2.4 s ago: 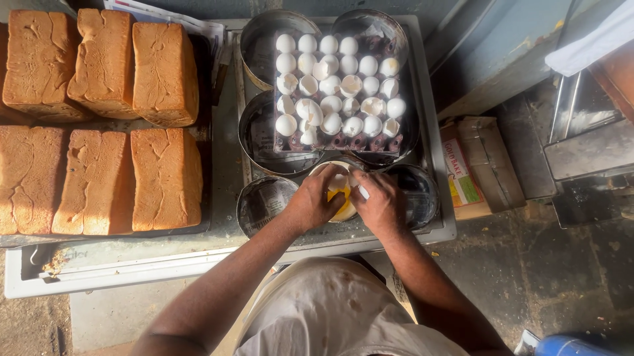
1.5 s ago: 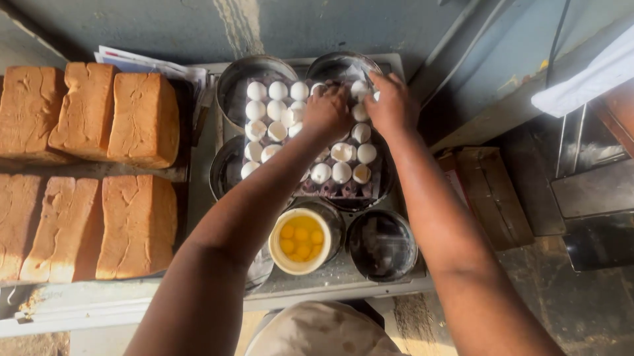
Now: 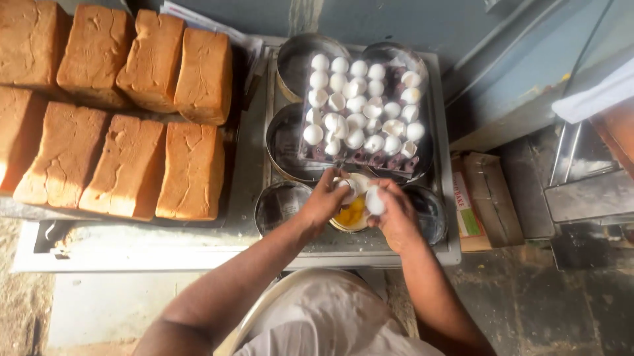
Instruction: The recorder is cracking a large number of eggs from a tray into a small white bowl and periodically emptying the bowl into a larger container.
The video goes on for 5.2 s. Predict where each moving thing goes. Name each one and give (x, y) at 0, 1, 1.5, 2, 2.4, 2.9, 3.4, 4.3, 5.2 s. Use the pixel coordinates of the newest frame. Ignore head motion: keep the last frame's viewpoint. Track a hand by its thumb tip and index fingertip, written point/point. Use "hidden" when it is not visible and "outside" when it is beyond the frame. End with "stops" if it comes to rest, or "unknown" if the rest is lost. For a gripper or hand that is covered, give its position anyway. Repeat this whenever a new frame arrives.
white egg: (375, 200) (382, 201) (410, 104) (438, 181) (448, 188) (404, 182) (372, 205) (373, 209) (410, 204)
white egg: (346, 190) (362, 188) (375, 63) (404, 86) stops
white egg: (376, 72) (376, 72) (376, 69) (376, 66) (375, 65) (363, 164) (352, 187) (354, 196) (376, 58)
left hand: (349, 188)/(347, 178) (360, 202)/(369, 172) (380, 67)/(378, 52) (368, 76)/(380, 60) (377, 77)/(392, 53) (357, 154)/(364, 152) (353, 186)/(350, 178) (356, 211)/(358, 185) (386, 61)/(389, 47)
right hand: (383, 188)/(376, 179) (370, 200)/(371, 183) (397, 98)/(408, 73) (433, 167)/(426, 160) (460, 176)/(446, 175) (393, 188)/(400, 160) (372, 195)/(366, 188) (365, 206)/(369, 187) (395, 201)/(398, 180)

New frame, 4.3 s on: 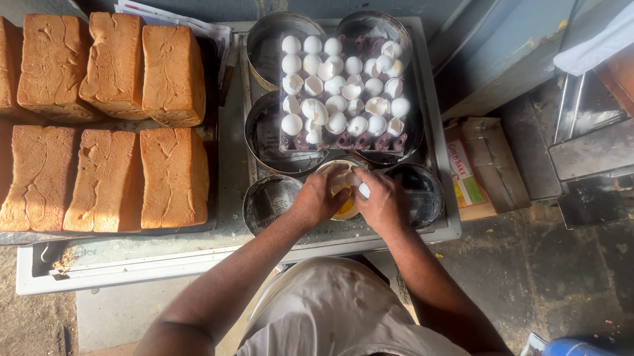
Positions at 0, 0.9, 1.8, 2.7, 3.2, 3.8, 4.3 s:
white egg: (364, 190) (402, 181) (386, 156) (365, 181) (371, 177) (392, 169) (400, 173)
white egg: (342, 179) (351, 27) (365, 40) stops
white egg: (354, 65) hidden (336, 122) (338, 169) (343, 173) (342, 118) (343, 57)
left hand: (346, 195)/(346, 167) (363, 29)/(366, 12) (329, 109)/(339, 103) (345, 174)/(341, 160) (342, 187)/(344, 165) (350, 119)/(349, 108) (329, 41)/(328, 24)
right hand: (355, 188)/(357, 168) (386, 179)/(388, 157) (379, 163)/(379, 146) (355, 178)/(352, 161) (359, 178)/(359, 160) (373, 169)/(376, 147) (383, 172)/(385, 153)

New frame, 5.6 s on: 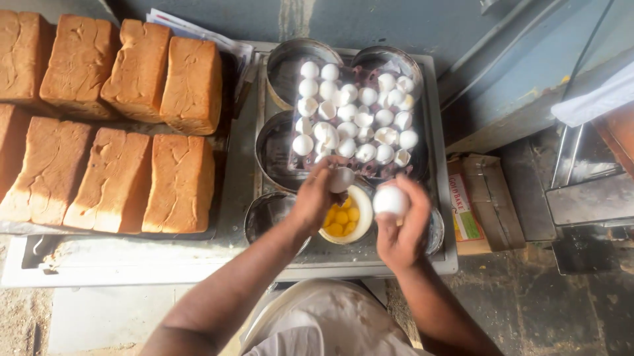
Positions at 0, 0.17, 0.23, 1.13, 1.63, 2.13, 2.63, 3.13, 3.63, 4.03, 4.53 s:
white egg: (390, 202) (360, 183) (367, 187) (370, 207) (367, 212) (386, 205) (401, 213) (402, 210) (385, 195) (369, 193) (360, 198)
white egg: (340, 179) (342, 187) (342, 192) (351, 200) (351, 201) (351, 170) (364, 68) (367, 75) stops
white egg: (349, 93) (349, 93) (349, 93) (349, 93) (349, 93) (349, 93) (349, 93) (346, 85) (344, 178) (340, 193) (347, 207)
left hand: (330, 167)/(344, 161) (332, 171)/(349, 174) (333, 174)/(349, 178) (348, 207)/(355, 189) (343, 211)/(350, 186) (352, 179)/(352, 169) (346, 59)/(350, 55) (338, 91)/(342, 67) (327, 166)/(344, 164) (336, 184)/(345, 183) (363, 211)/(356, 190)
right hand: (373, 207)/(387, 177) (351, 193)/(359, 170) (360, 191)/(367, 169) (357, 210)/(358, 188) (359, 210)/(360, 187) (370, 208)/(370, 187) (387, 212)/(386, 196) (391, 206)/(384, 195) (370, 206)/(373, 175) (376, 191)/(372, 177) (375, 194)/(368, 194)

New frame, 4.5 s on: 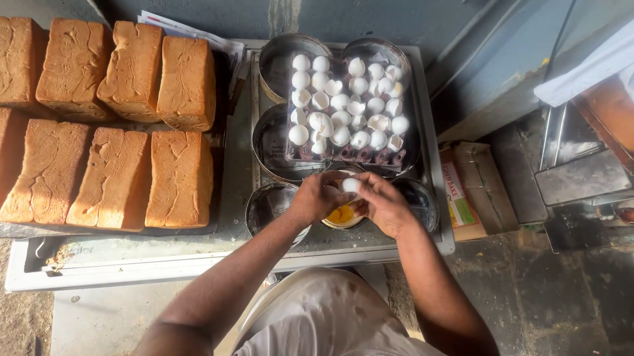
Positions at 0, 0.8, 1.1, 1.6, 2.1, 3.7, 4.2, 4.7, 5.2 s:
small white bowl: (343, 202) (343, 202) (343, 202) (343, 202) (343, 202) outside outside outside outside
white egg: (351, 185) (328, 193) (327, 202) (305, 208) hidden hidden hidden hidden hidden
white egg: (337, 192) (346, 189) (346, 200) (352, 70) (281, 35) stops
left hand: (353, 197)/(347, 178) (340, 201)/(341, 176) (344, 213)/(340, 180) (328, 207)/(318, 185) (315, 217)/(306, 193) unknown
right hand: (365, 179)/(358, 182) (358, 203)/(354, 181) (343, 217)/(345, 187) (344, 74)/(348, 43) (338, 177)/(333, 163) outside outside unknown

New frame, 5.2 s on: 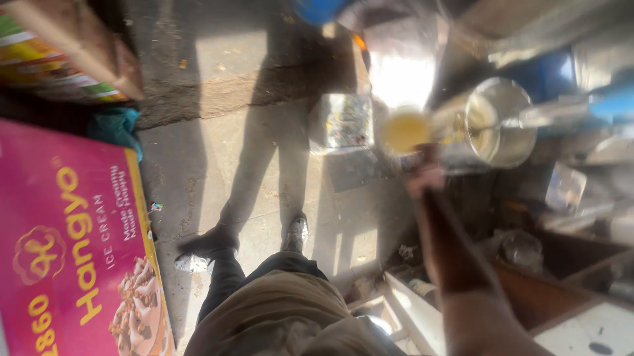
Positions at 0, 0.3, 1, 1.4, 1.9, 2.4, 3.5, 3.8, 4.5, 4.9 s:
small white bowl: (407, 133) (194, 139) outside outside stops
left hand: (176, 223)/(166, 208) outside outside outside outside outside outside outside outside outside
right hand: (428, 154)/(446, 140) (219, 166)/(222, 157) outside unknown

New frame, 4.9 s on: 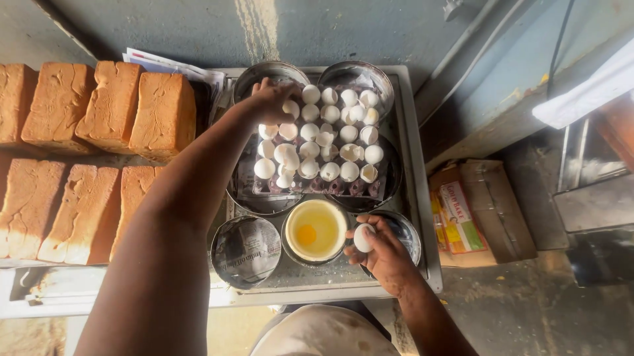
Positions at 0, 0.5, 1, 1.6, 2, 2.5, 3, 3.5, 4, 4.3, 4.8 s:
white egg: (364, 237) (333, 244) (343, 232) (312, 244) (308, 246) (306, 253) (285, 264) (289, 253) (297, 242) (301, 246) (314, 244)
white egg: (290, 109) (316, 203) (322, 232) (335, 233) (332, 234) (342, 240) (299, 112) (293, 116) stops
white egg: (267, 105) (267, 105) (267, 105) (267, 105) (267, 105) (267, 105) (267, 105) (257, 85) (278, 281) (325, 254) (330, 271)
left hand: (291, 122)/(300, 90) (309, 197)/(327, 186) (337, 241)/(336, 210) (331, 246)/(327, 224) (325, 248)/(329, 221) (333, 263)/(325, 214) (320, 262)/(304, 227) (317, 242)/(315, 231) (288, 219)/(314, 216) (315, 239)/(316, 227) (322, 248)/(318, 229)
right hand: (367, 230)/(359, 220) (334, 226)/(334, 205) (357, 215)/(348, 215) (342, 242)/(335, 220) (352, 239)/(341, 220) (335, 253)/(337, 226) (306, 109)/(285, 90) (269, 79)/(262, 62) (317, 247)/(328, 221) (346, 237)/(346, 222) (334, 246)/(331, 228)

